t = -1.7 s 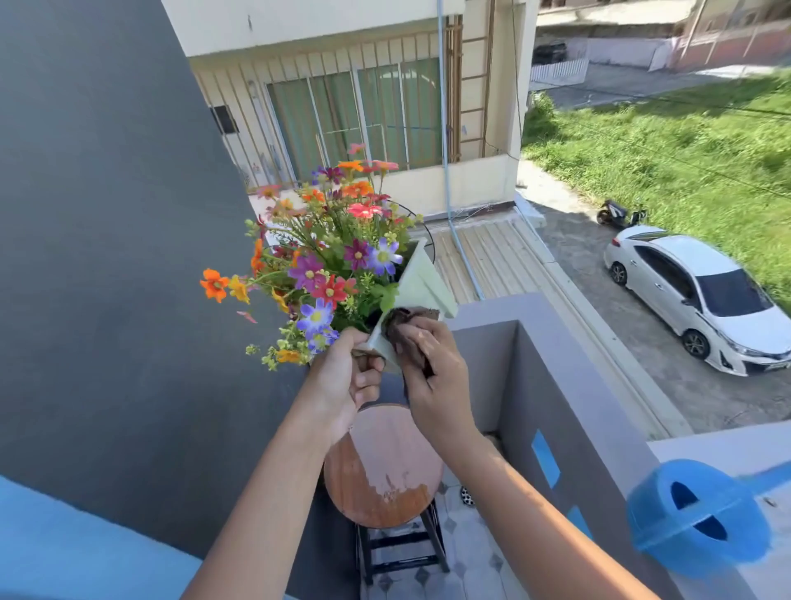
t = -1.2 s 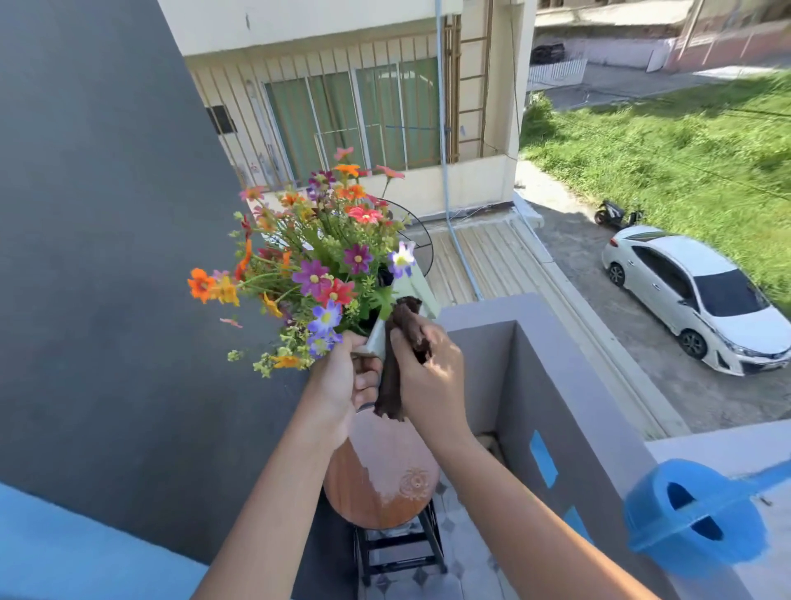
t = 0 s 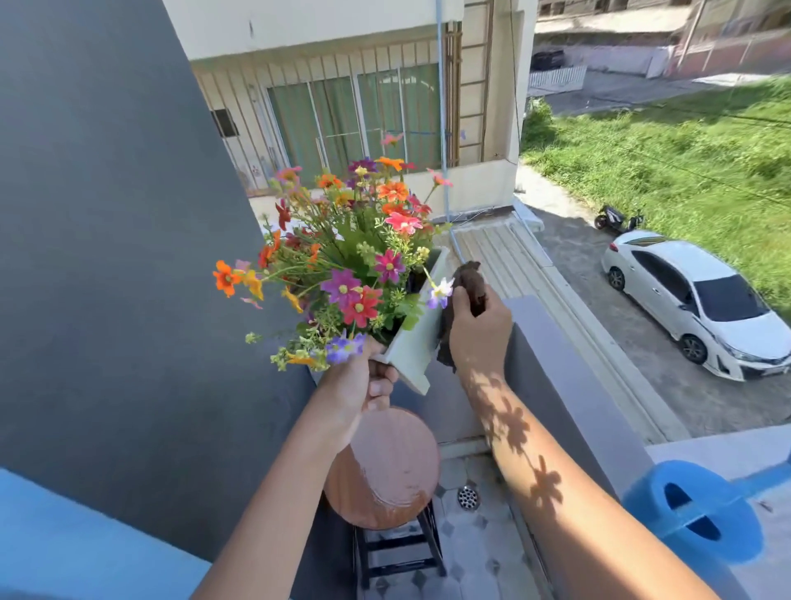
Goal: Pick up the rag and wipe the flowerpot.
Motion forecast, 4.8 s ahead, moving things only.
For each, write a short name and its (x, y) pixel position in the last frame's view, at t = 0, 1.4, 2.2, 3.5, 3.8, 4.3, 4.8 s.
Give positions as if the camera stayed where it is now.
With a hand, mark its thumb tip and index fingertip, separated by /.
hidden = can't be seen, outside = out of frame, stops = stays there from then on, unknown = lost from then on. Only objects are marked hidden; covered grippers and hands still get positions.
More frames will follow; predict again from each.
white flowerpot with colorful flowers: (377, 297) (389, 301) (397, 311) (374, 272) (377, 267) (367, 282) (342, 290)
brown rag: (466, 291) (477, 350) (433, 374) (421, 376) (411, 340) (419, 333) (411, 285)
left hand: (381, 348)/(391, 363) (326, 321)/(327, 345) (409, 326)/(408, 368) (360, 329)/(360, 340) (363, 327)/(362, 336) (362, 345)/(363, 353) (352, 344)/(349, 357)
right hand: (460, 291)/(454, 303) (437, 283)/(438, 273) (424, 334)/(442, 335) (414, 379)/(414, 353) (399, 329)/(400, 308) (412, 327)/(415, 297) (400, 287)/(402, 282)

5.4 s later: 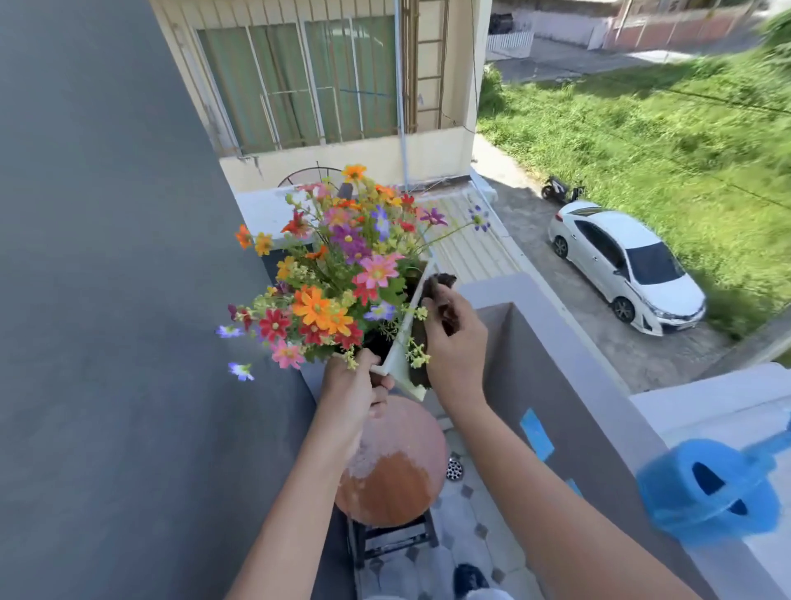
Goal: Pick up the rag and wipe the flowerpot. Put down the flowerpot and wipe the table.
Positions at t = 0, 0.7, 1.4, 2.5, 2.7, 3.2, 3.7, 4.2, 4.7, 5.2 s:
white flowerpot with colorful flowers: (365, 299) (341, 334) (330, 327) (328, 327) (327, 327) (328, 331) (331, 332) (335, 333) (339, 344) (343, 343)
brown rag: (440, 309) (413, 409) (352, 487) (388, 400) (339, 488) (343, 422) (355, 404) (385, 396) (396, 434) (377, 496)
left hand: (372, 360)/(374, 362) (343, 381)/(346, 382) (329, 362)/(332, 366) (324, 353)/(328, 355) (323, 351)/(327, 353) (322, 350)/(327, 353) (324, 354)/(329, 357) (328, 363)/(332, 366) (335, 374)/(339, 376) (338, 374)/(341, 378)
right hand: (429, 309)/(430, 293) (409, 394)/(408, 392) (363, 497)/(356, 479) (397, 408)/(394, 397) (356, 496)/(345, 481) (357, 429)/(350, 419) (364, 405)/(359, 398) (393, 404)/(389, 394) (410, 450)/(405, 432) (391, 509)/(385, 491)

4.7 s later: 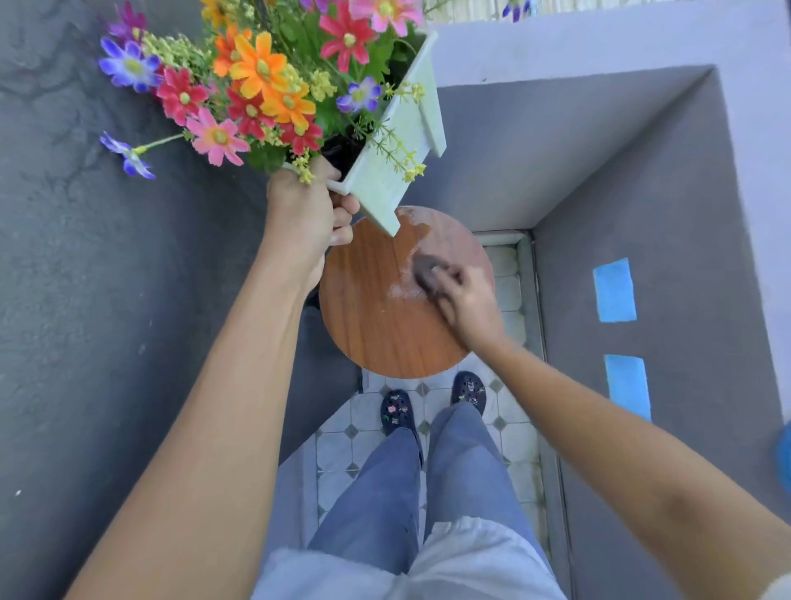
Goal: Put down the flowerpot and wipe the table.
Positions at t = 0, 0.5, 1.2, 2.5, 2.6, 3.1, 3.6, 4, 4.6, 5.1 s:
white flowerpot with colorful flowers: (340, 109) (345, 101) (336, 103) (327, 102) (328, 94) (329, 76) (331, 78) (334, 85) (360, 144) (376, 241)
brown rag: (428, 272) (389, 348) (476, 269) (422, 280) (371, 327) (351, 279) (363, 236) (389, 209) (454, 265) (483, 334)
left hand: (329, 178)/(337, 184) (333, 178)/(338, 191) (326, 177)/(330, 188) (316, 169)/(322, 177) (316, 160)/(322, 171) (314, 133)/(318, 141) (312, 129)/(316, 135) (311, 137)/(317, 142) (357, 213)/(364, 216) (407, 329)/(422, 329)
right hand: (444, 297)/(441, 272) (405, 366)/(400, 343) (485, 292)/(483, 271) (426, 299)/(429, 278) (382, 342)/(378, 321) (361, 295)/(357, 273) (365, 254)/(368, 231) (394, 220)/(395, 207) (460, 282)/(460, 265) (484, 348)/(484, 332)

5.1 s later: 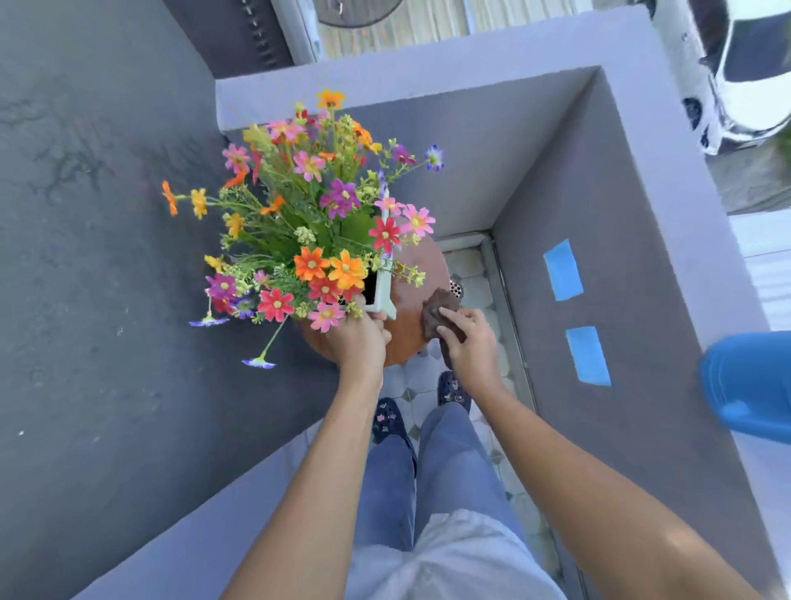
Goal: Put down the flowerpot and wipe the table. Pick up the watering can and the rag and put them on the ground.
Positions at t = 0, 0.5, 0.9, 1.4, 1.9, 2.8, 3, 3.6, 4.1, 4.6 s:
white flowerpot with colorful flowers: (331, 241) (363, 276) (354, 274) (354, 274) (354, 274) (354, 274) (354, 274) hidden hidden hidden
brown rag: (440, 315) (501, 375) (618, 366) outside outside (588, 347) (529, 356) (497, 344) (492, 340) (475, 318)
blue watering can: (750, 386) (750, 386) (750, 386) (750, 386) (769, 356) (502, 320) (482, 330) (466, 316) (479, 315) (479, 315)
left hand: (362, 309)/(373, 305) (420, 347)/(425, 336) (508, 344)/(485, 347) outside outside (525, 304)/(522, 332) (489, 322)/(486, 341) (469, 318)/(465, 324) (486, 326)/(489, 321) (456, 309)/(458, 311)
right hand: (442, 328)/(441, 314) (504, 367)/(522, 346) (624, 363)/(652, 331) outside outside (601, 347)/(608, 332) (540, 348)/(543, 340) (505, 335)/(497, 334) (491, 333)/(484, 331) (486, 321)/(489, 312)

